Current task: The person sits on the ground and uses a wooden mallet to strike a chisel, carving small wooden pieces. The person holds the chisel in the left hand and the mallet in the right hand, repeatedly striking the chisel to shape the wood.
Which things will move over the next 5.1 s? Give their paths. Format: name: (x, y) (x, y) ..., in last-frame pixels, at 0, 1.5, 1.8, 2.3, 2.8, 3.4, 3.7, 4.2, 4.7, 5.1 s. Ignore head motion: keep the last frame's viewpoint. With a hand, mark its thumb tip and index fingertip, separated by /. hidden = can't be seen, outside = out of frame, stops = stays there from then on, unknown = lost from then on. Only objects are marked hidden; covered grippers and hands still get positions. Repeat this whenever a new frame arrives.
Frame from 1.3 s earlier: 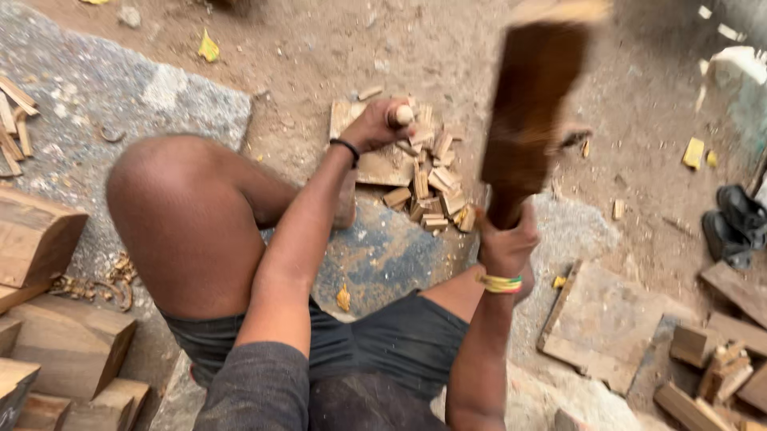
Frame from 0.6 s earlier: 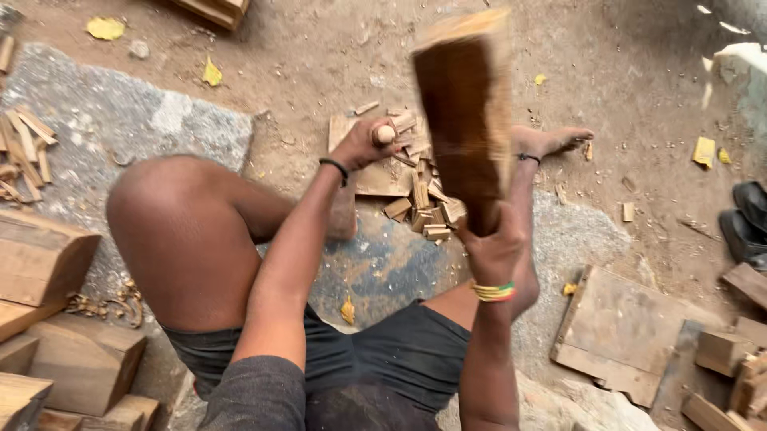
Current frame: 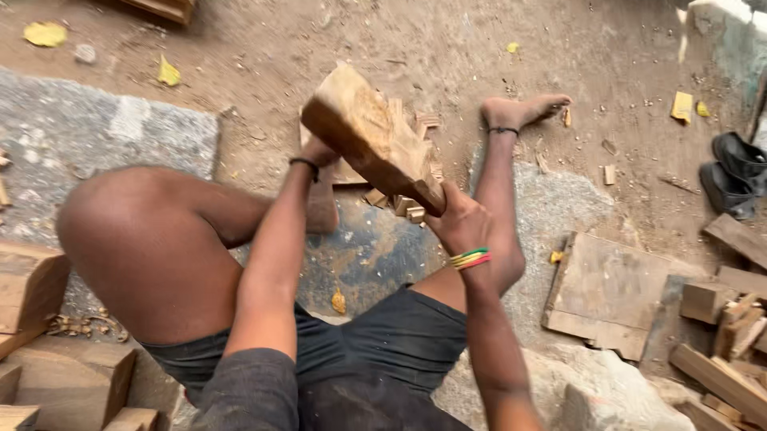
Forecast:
wooden mallet: (378, 146) (517, 287) (520, 282) (499, 282) (417, 275) (411, 252) stops
wide chisel with wooden handle: hidden (368, 122) (345, 116) (343, 82) (263, 99) (266, 105) (261, 97) (244, 93) (232, 80) (215, 59)
left hand: (354, 148)/(353, 138) (386, 127)/(376, 114) (370, 119)/(360, 110) (393, 88)/(386, 76) (363, 114)/(340, 94) (349, 132)/(338, 101) (344, 122)/(330, 96) (329, 113)/(312, 85) (315, 105)/(300, 77) (293, 90)/(279, 58)
right hand: (429, 219)/(448, 195) (482, 308)/(487, 308) (481, 306)/(487, 308) (470, 310)/(488, 300) (429, 265)/(446, 259) (342, 169)/(322, 140) (368, 163)/(349, 143) (401, 171)/(409, 148) (350, 149)/(358, 125) (348, 155)/(344, 131)

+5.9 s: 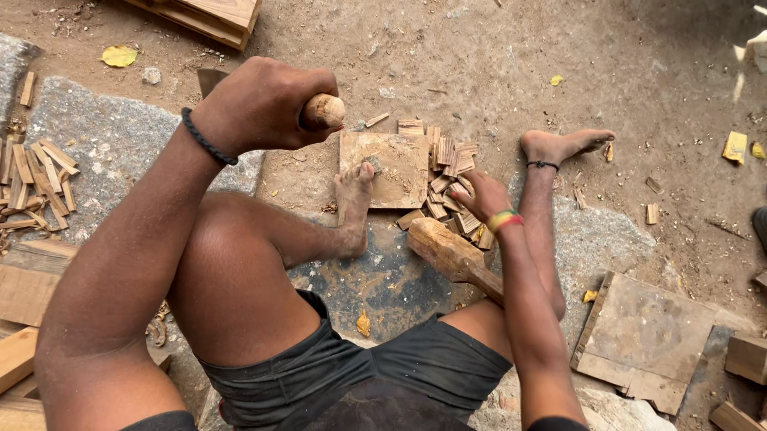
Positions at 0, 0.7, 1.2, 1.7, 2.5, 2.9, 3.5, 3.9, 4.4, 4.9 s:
wooden mallet: (455, 256) (483, 289) (490, 258) (482, 253) (486, 257) (529, 258) (608, 272) (596, 287) (628, 305) (658, 260)
wide chisel with wooden handle: (273, 99) (456, 121) (414, 142) (414, 160) (380, 152) (382, 152) (379, 149) (389, 154) (396, 152) (403, 159)
left hand: (335, 129)/(326, 101) (486, 136)/(476, 116) (436, 147)/(428, 138) (431, 165)/(426, 156) (406, 166)/(396, 156) (408, 168)/(400, 158) (403, 167)/(396, 155) (412, 168)/(402, 156) (418, 165)/(408, 152) (424, 173)/(416, 159)
right hand: (451, 198)/(462, 178) (479, 292)/(487, 281) (478, 287)/(492, 273) (471, 288)/(493, 273) (474, 284)/(494, 269) (497, 292)/(533, 267) (473, 275)/(521, 268) (492, 263)/(515, 260) (592, 251)/(649, 244) (654, 233)/(674, 223)

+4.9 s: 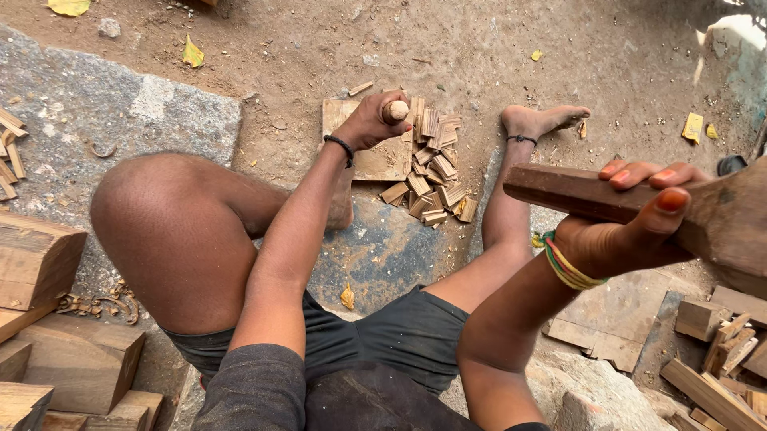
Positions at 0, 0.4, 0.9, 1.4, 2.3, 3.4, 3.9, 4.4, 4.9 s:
wooden mallet: (707, 221) (425, 128) (597, 124) (420, 109) (553, 238) (575, 199) (666, 180) (673, 202) (583, 103)
wide chisel with wooden handle: (392, 114) (389, 116) (385, 118) (386, 112) (387, 102) (376, 96) (388, 108) stops
left hand: (413, 130)/(405, 115) (407, 138)/(405, 120) (402, 135)/(395, 121) (390, 158)/(382, 133) (409, 119)/(399, 106) (402, 116)/(390, 102) (407, 124)/(398, 109) stops
right hand: (661, 196)/(676, 187) (452, 179)/(493, 143) (490, 174)/(559, 169) (436, 193)/(472, 146) (523, 252)/(519, 254) (520, 223)/(546, 219) (613, 159)/(644, 163) (623, 176)/(670, 183) (503, 159)/(538, 139)

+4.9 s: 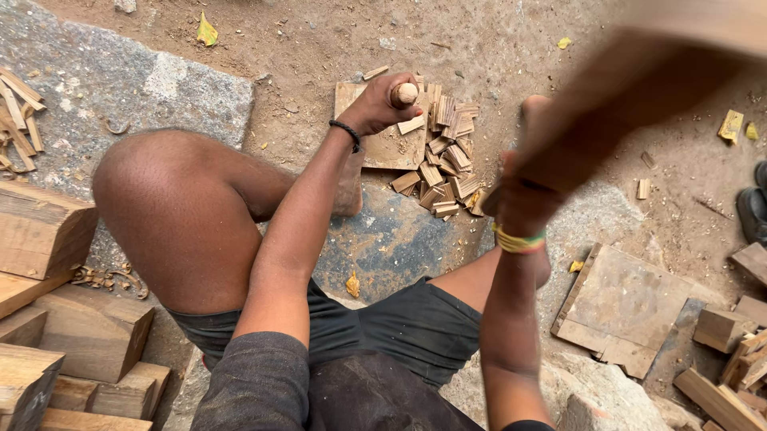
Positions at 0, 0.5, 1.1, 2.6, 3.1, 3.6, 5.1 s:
wooden mallet: (611, 102) (608, 109) (444, 91) (509, 182) (493, 172) (531, 139) (426, 84)
left hand: (420, 113)/(412, 96) (418, 112)/(409, 95) (414, 113)/(410, 97) (422, 101)/(407, 90) (417, 104)/(407, 94) (415, 100)/(402, 91) (400, 111)/(400, 88)
right hand: (520, 158)/(559, 138) (517, 165)/(580, 150) (462, 163)/(513, 108) (473, 213)/(494, 204) (460, 208)/(478, 206) (480, 190)/(516, 173) (460, 157)/(507, 96)

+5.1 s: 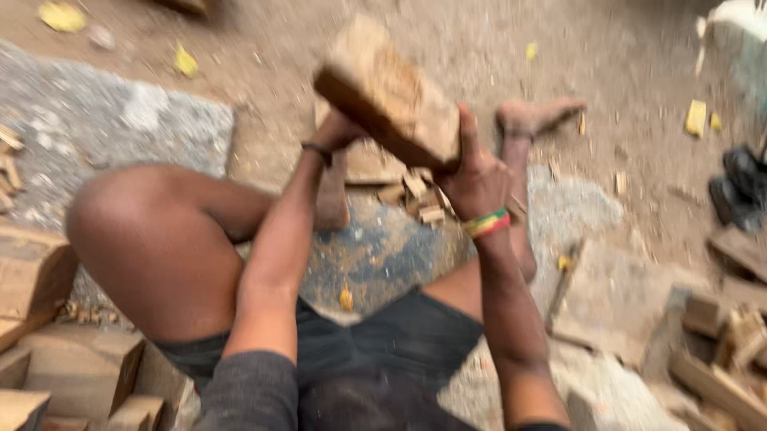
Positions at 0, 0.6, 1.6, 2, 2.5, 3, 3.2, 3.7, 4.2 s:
wooden mallet: (395, 105) (395, 104) (447, 179) (399, 244) stops
wide chisel with wooden handle: hidden (345, 122) (334, 103) (364, 100) (394, 101) (307, 90) (277, 60) (278, 24) (280, 39)
left hand: (376, 132)/(373, 111) (365, 131)/(360, 115) (360, 110)/(347, 106) (397, 102)/(382, 95) (429, 122)/(422, 103) (368, 130)/(353, 113) (347, 110)/(335, 90) (364, 72)/(341, 38) (377, 80)/(337, 69)
right hand: (433, 170)/(468, 110) (435, 169)/(475, 112) (445, 234)/(476, 194) (410, 258)/(421, 236) (420, 225)/(431, 216) (407, 140)/(422, 122) (393, 145)/(404, 121) (383, 166)/(388, 165) (448, 102)/(444, 102)

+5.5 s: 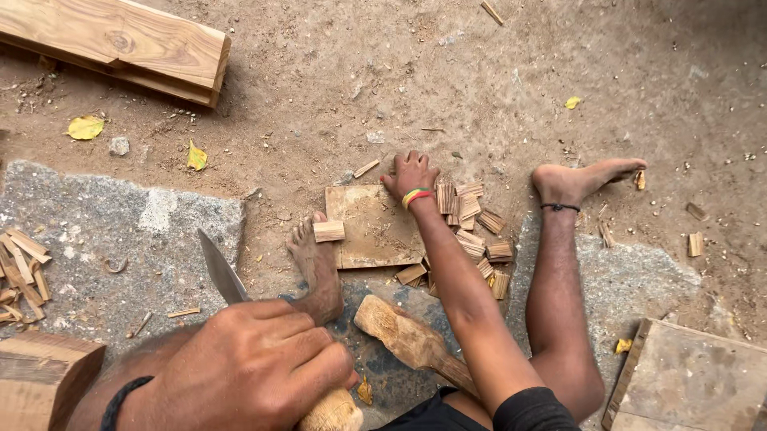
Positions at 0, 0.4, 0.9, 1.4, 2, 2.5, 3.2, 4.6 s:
wooden mallet: (413, 342) (413, 342) (413, 342) (413, 342) (413, 342) (413, 342) (413, 342) (422, 320)
wide chisel with wooden handle: (273, 341) (261, 301) (242, 293) (252, 287) (229, 292) (264, 272) (217, 265) (371, 184)
small wooden block: (328, 231) (328, 231) (328, 231) (327, 227) (356, 213) (338, 220) (349, 273) hidden
bunch of split wood pieces: (411, 171) (454, 182) (478, 219) (472, 218) stops
left hand: (337, 384)/(316, 372) (334, 338)/(295, 336) (331, 321)/(304, 312) (331, 314)/(293, 310) (321, 321)/(286, 315) (342, 295)/(307, 295) (286, 265)/(250, 255) (396, 192)/(384, 183)
right hand: (385, 177)/(398, 161) (436, 179)/(446, 175) (468, 223)/(489, 201) (340, 233)/(326, 212) (370, 217)/(363, 204) (361, 224)/(350, 214) (390, 215)/(394, 201) (433, 352)/(448, 305)

